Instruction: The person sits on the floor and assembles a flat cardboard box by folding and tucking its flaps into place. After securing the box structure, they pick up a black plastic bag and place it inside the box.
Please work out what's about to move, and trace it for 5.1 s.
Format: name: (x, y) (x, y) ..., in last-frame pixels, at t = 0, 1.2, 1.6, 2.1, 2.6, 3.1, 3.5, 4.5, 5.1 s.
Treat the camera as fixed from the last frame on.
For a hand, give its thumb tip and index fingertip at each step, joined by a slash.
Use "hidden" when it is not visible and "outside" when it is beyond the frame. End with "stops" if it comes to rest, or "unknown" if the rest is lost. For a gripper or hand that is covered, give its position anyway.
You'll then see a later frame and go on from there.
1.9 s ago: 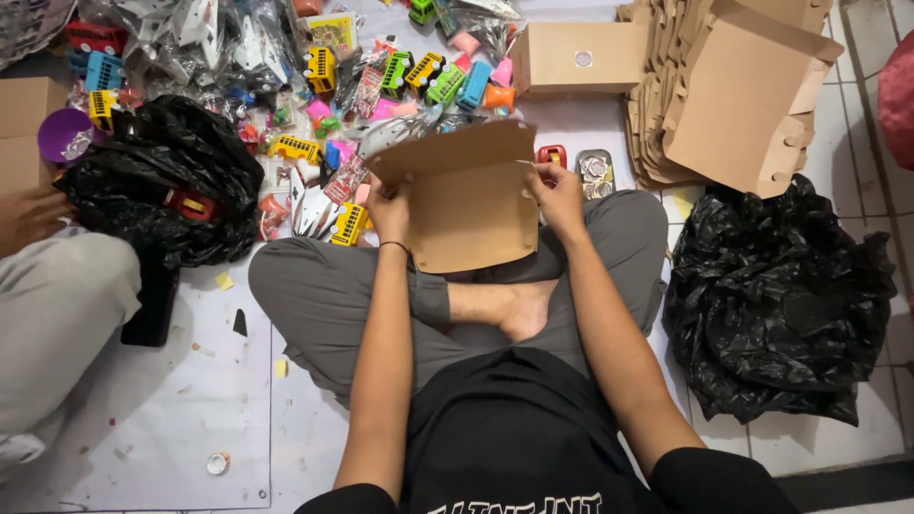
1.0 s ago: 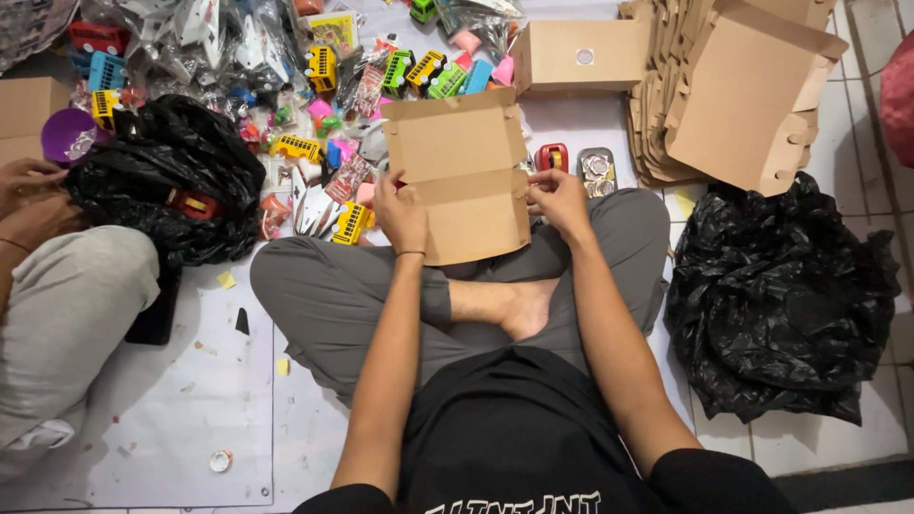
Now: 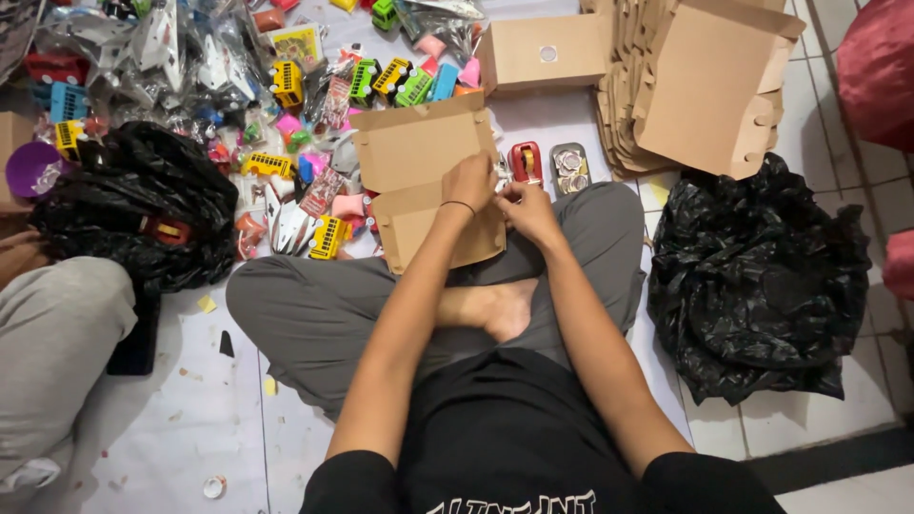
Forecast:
left hand: (495, 172)/(488, 172) (488, 206)/(485, 202) (489, 209)/(484, 204) (489, 209)/(485, 204) (490, 209)/(486, 206) (488, 204)/(481, 190) stops

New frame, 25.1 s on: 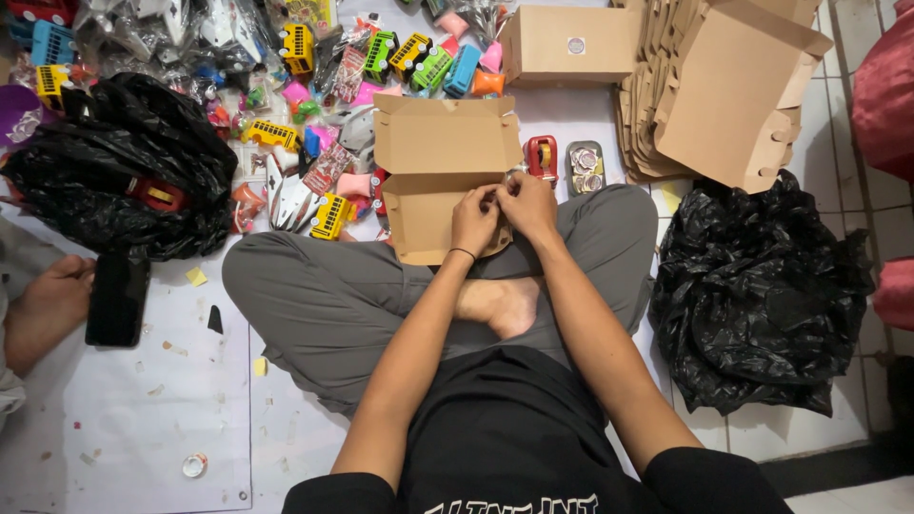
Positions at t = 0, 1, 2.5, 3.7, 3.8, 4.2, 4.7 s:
left hand: (492, 204)/(499, 186) (493, 204)/(499, 187) (493, 201)/(496, 183) (384, 199)/(378, 193) (384, 201)/(379, 192) (387, 205)/(387, 199) (395, 201)/(390, 199)
right hand: (498, 189)/(506, 194) (498, 189)/(506, 194) (504, 187)/(507, 190) (373, 179)/(389, 187) (379, 177)/(390, 184) (400, 168)/(406, 174) (398, 189)/(399, 190)

